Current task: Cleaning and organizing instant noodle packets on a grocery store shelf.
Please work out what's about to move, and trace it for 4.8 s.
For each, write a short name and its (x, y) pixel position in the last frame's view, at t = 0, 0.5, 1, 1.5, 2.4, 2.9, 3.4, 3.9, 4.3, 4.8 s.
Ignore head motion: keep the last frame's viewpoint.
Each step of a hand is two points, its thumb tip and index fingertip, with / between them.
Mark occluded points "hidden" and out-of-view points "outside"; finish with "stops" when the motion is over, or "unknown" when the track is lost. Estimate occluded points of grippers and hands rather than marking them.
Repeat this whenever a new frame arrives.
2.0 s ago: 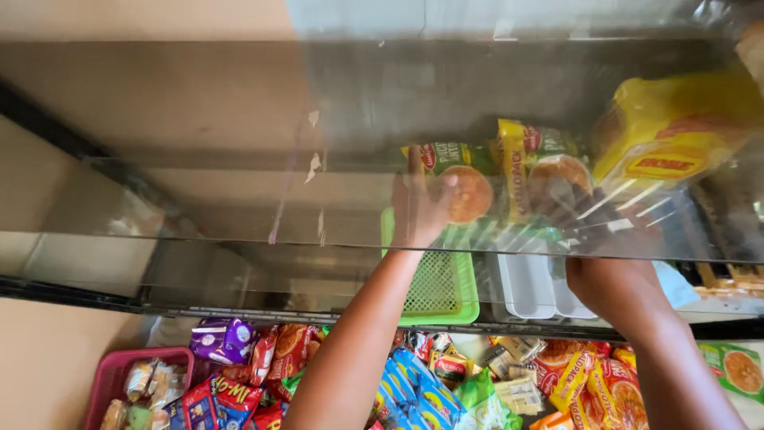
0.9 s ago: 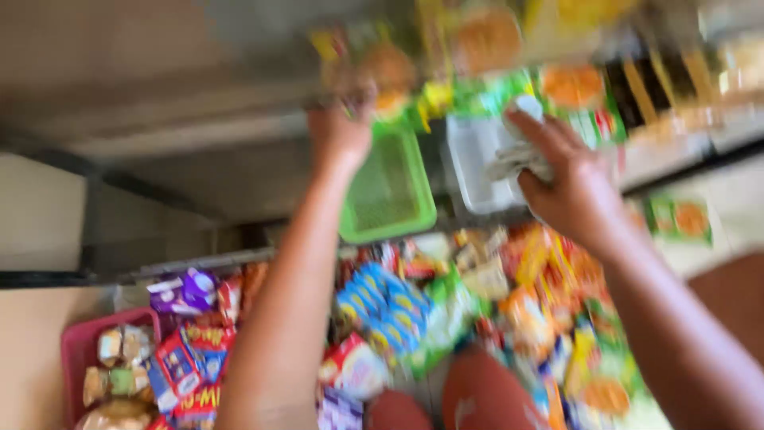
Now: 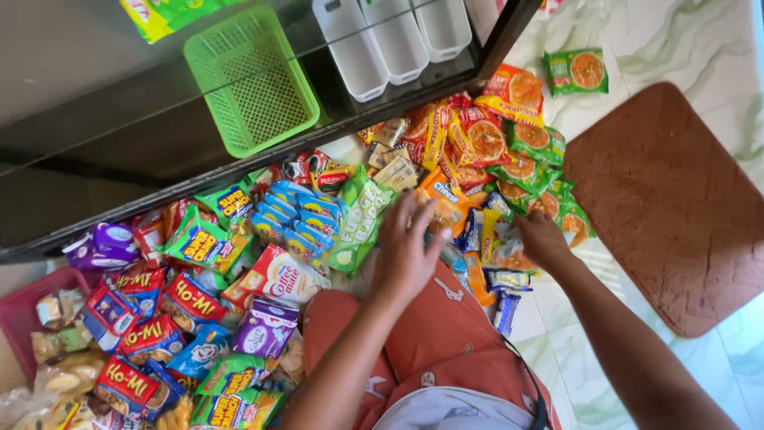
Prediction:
light blue cloth: (511, 242) (525, 215) (460, 253) (481, 258) (427, 266) (450, 283) (437, 217) (325, 54) outside outside
large yellow-green noodle packet: (504, 242) (486, 255) (424, 287) (433, 288) (406, 286) (379, 284) (377, 223) (164, 41) outside outside
left hand: (448, 232)/(432, 196) (481, 282)/(469, 239) (439, 324)/(426, 274) (423, 309)/(423, 283) (435, 315)/(398, 268) (389, 314)/(353, 275) (317, 267)/(337, 240) (147, 53)/(111, 41) outside outside
right hand: (530, 242)/(513, 226) (526, 225)/(531, 193) (461, 220)/(465, 188) (478, 218)/(484, 188) (427, 308)/(427, 249) (453, 252)/(444, 240) (426, 204)/(433, 179) (313, 46)/(306, 1) outside outside

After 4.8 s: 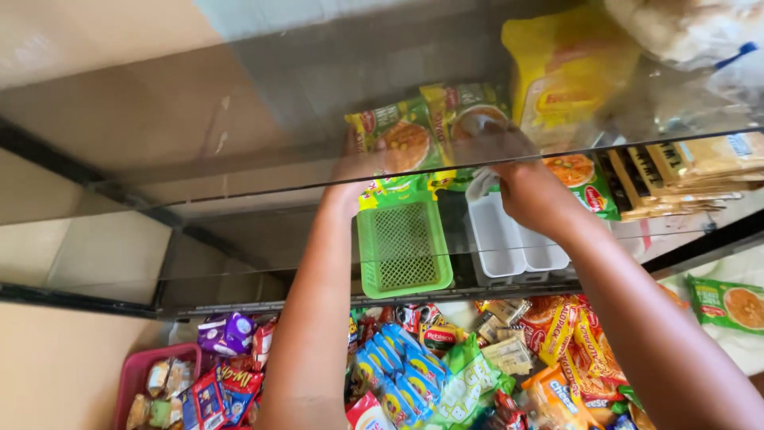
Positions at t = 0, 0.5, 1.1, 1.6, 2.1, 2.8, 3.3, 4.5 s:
light blue cloth: (483, 177) (600, 336) outside (690, 411) outside outside outside outside
green pancit canton packet: (663, 390) (663, 390) (663, 390) (665, 372) (616, 407) outside outside outside
left hand: (388, 143)/(356, 123) (394, 135)/(366, 113) outside/(632, 406) outside outside/(556, 422) outside outside outside
right hand: (509, 178)/(482, 155) (623, 349)/(604, 332) outside (681, 379)/(726, 394) outside outside/(535, 397) outside (538, 404)/(530, 396)

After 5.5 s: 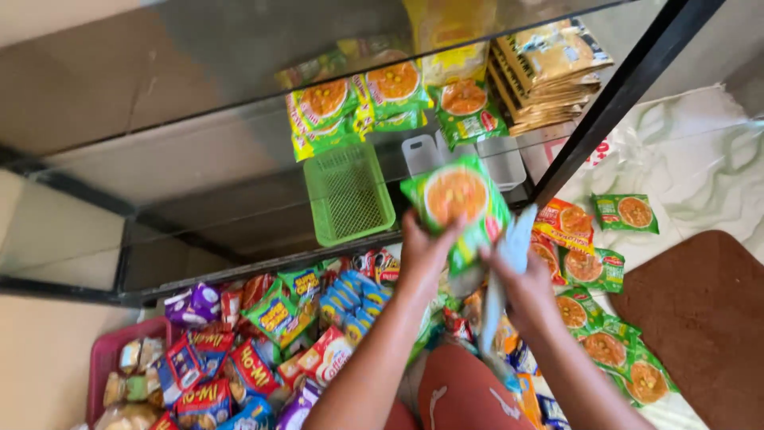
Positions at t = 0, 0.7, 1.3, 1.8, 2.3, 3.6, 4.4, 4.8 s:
light blue cloth: (511, 263) (501, 160) (525, 246) (593, 307) (586, 333) (414, 317) (430, 306) (428, 296)
green pancit canton packet: (460, 209) (466, 99) (466, 102) (479, 103) stops
green pancit canton packet: (575, 312) (575, 312) (575, 312) (572, 315) (540, 318) (389, 349) (416, 345) (394, 302)
left hand: (461, 218)/(430, 204) (454, 105)/(441, 110) (453, 105)/(434, 111) (447, 272)/(442, 266) (504, 366)/(475, 336) (384, 353)/(424, 332) (414, 367)/(423, 347) (398, 319)/(399, 303)
right hand: (486, 251)/(494, 245) (487, 146)/(493, 146) (520, 243)/(527, 224) (570, 295)/(605, 269) (570, 319)/(580, 322) (455, 320)/(467, 295) (424, 282)/(430, 284) (416, 301)/(435, 291)

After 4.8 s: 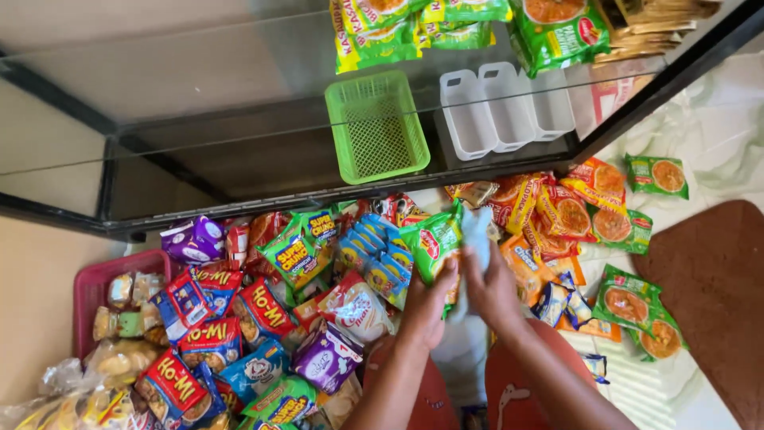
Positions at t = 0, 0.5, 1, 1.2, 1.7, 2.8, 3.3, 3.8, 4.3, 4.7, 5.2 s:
light blue cloth: (475, 245) (537, 227) (619, 52) (604, 57) (593, 82) (593, 217) (623, 301) (622, 298) (566, 255) (552, 278) (597, 215)
green pancit canton packet: (436, 251) (498, 173) (574, 5) outside (567, 1) (560, 16) stops
green pancit canton packet: (627, 301) (627, 301) (627, 301) (627, 301) (627, 301) (627, 301) (612, 295) (589, 276) (570, 309) (537, 261) (561, 288)
left hand: (452, 264)/(447, 249) (509, 181)/(479, 154) (559, 17)/(536, 9) (541, 1)/outside (543, 3)/(506, 0) (511, 30)/(479, 38) (558, 239)/(549, 222) (605, 282)/(577, 255) (573, 313)/(571, 267) (553, 279)/(533, 243) (540, 284)/(533, 263)
right hand: (466, 249)/(480, 241) (530, 204)/(532, 197) (614, 13)/(624, 9) (598, 42)/(614, 22) (615, 63)/(628, 41) (598, 205)/(599, 192) (585, 303)/(634, 285) (611, 299)/(621, 257) (574, 252)/(565, 228) (558, 258)/(545, 254) (605, 207)/(592, 213)

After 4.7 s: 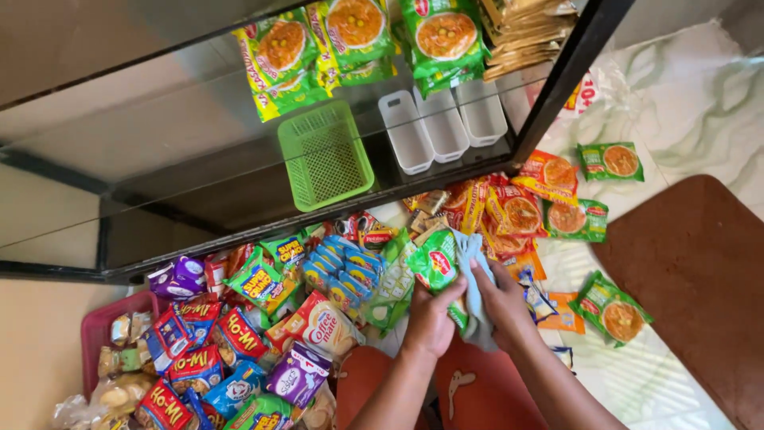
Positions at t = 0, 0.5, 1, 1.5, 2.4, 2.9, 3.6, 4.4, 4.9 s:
light blue cloth: (475, 284) (507, 221) (470, 283) (498, 255) (457, 296) (415, 157) (410, 129) (647, 336) (597, 244)
green pancit canton packet: (439, 272) (456, 296) (435, 307) (439, 309) (409, 272) (370, 118) (386, 94) (383, 100) (383, 100)
green pancit canton packet: (611, 311) (611, 311) (611, 311) (611, 311) (611, 311) (611, 311) (611, 311) (616, 315) (558, 255)
left hand: (461, 287)/(448, 254) (444, 294)/(446, 272) (419, 308)/(425, 284) (447, 325)/(443, 296) (417, 273)/(406, 252) (374, 123)/(361, 110) (375, 113)/(363, 116) (419, 197)/(407, 179) (475, 260)/(454, 225)
right hand: (476, 265)/(471, 261) (509, 214)/(505, 218) (444, 269)/(448, 264) (493, 223)/(487, 221) (456, 267)/(452, 263) (402, 129)/(408, 119) (403, 136)/(417, 112) (635, 317)/(672, 323) (582, 270)/(597, 246)

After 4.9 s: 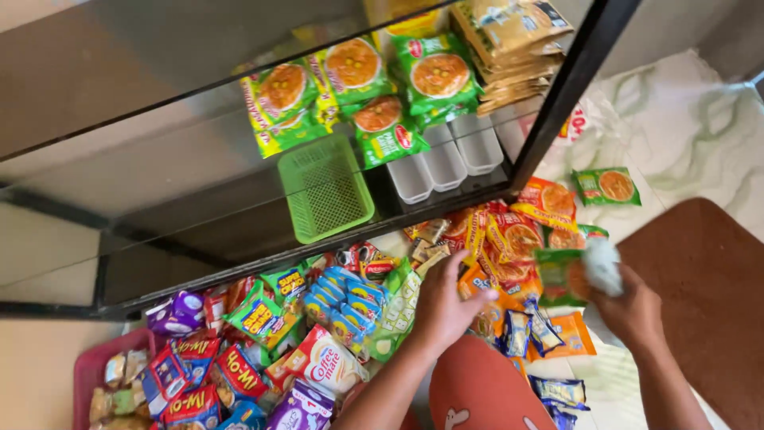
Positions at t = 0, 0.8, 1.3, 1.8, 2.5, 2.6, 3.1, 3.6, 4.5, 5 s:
light blue cloth: (603, 265) (443, 272) (416, 309) (456, 250) (407, 303) (437, 302) (429, 272) (419, 163) (456, 114) (455, 127)
green pancit canton packet: (566, 277) (400, 318) (381, 337) (376, 327) (356, 305) (379, 309) (364, 248) (376, 137) (379, 130) (377, 117)
left hand: (484, 285)/(461, 250) (434, 337)/(407, 294) (417, 347)/(388, 305) (410, 334)/(385, 297) (381, 305)/(374, 285) (385, 305)/(369, 284) (371, 249)/(347, 224) (386, 146)/(364, 139) (399, 170)/(382, 125) (405, 173)/(380, 116)
right hand: (590, 291)/(603, 267) (434, 240)/(438, 250) (392, 298)/(415, 298) (447, 222)/(458, 218) (401, 296)/(416, 271) (427, 276)/(435, 269) (414, 259)/(420, 248) (410, 159)/(429, 139) (451, 125)/(430, 98) (470, 154)/(436, 106)

